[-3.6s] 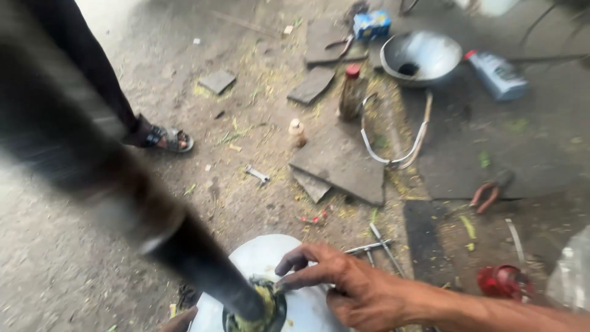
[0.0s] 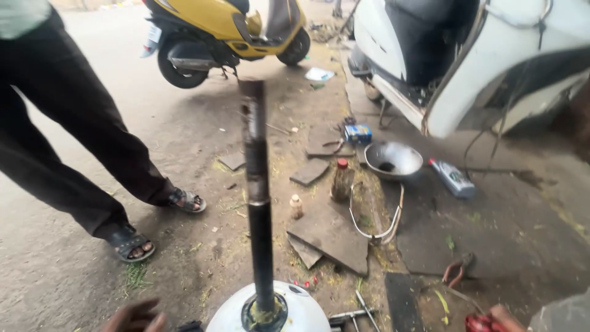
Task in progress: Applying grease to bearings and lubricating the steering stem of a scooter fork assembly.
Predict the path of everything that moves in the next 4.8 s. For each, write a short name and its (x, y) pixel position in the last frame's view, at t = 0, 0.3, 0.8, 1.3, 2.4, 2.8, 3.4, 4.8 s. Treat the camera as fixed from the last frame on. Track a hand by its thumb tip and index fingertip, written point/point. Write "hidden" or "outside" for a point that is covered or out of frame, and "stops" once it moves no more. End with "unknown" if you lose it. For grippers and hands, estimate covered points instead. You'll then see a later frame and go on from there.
red oil can with long spout: (481, 324) (433, 251) (369, 248) (367, 243) (376, 241) (381, 241) (377, 252) (376, 252)
left hand: (168, 302)/(162, 293) (217, 178)/(226, 160) (241, 127)/(270, 136) (236, 133)/(262, 141) (243, 154)/(247, 144) (241, 162)/(244, 156) (258, 165)/(263, 159) (239, 166)/(241, 155)
right hand: (485, 300)/(465, 299) (544, 253)/(492, 263) (505, 244)/(430, 254) (504, 249)/(430, 258) (515, 226)/(454, 239) (531, 236)/(459, 222) (525, 256)/(457, 261) (529, 255)/(458, 268)

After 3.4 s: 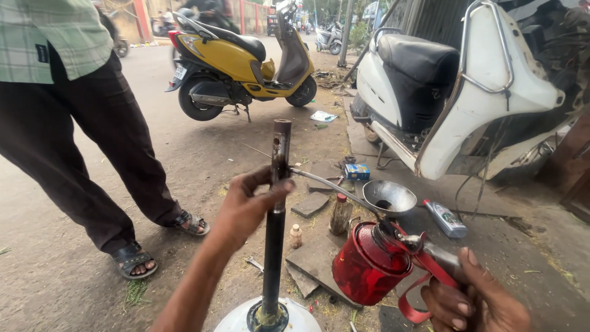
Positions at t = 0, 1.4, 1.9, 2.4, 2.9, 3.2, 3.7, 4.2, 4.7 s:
red oil can with long spout: (372, 262) (373, 262) (372, 266) (379, 265) (380, 230) (373, 221) (373, 226) (374, 240) (375, 268)
left hand: (291, 183)/(291, 180) (277, 183)/(277, 176) (271, 172)/(286, 185) (297, 185)/(283, 174) (275, 142)/(289, 152) (284, 119)/(296, 134) (272, 114)/(292, 135) (275, 149)/(294, 161) (280, 189)/(292, 195)
right hand: (475, 258)/(431, 264) (479, 258)/(433, 271) (470, 263)/(435, 269) (485, 269)/(444, 287) (487, 223)/(445, 227) (481, 211)/(442, 218) (480, 219)/(434, 222) (474, 234)/(431, 237) (479, 264)/(437, 282)

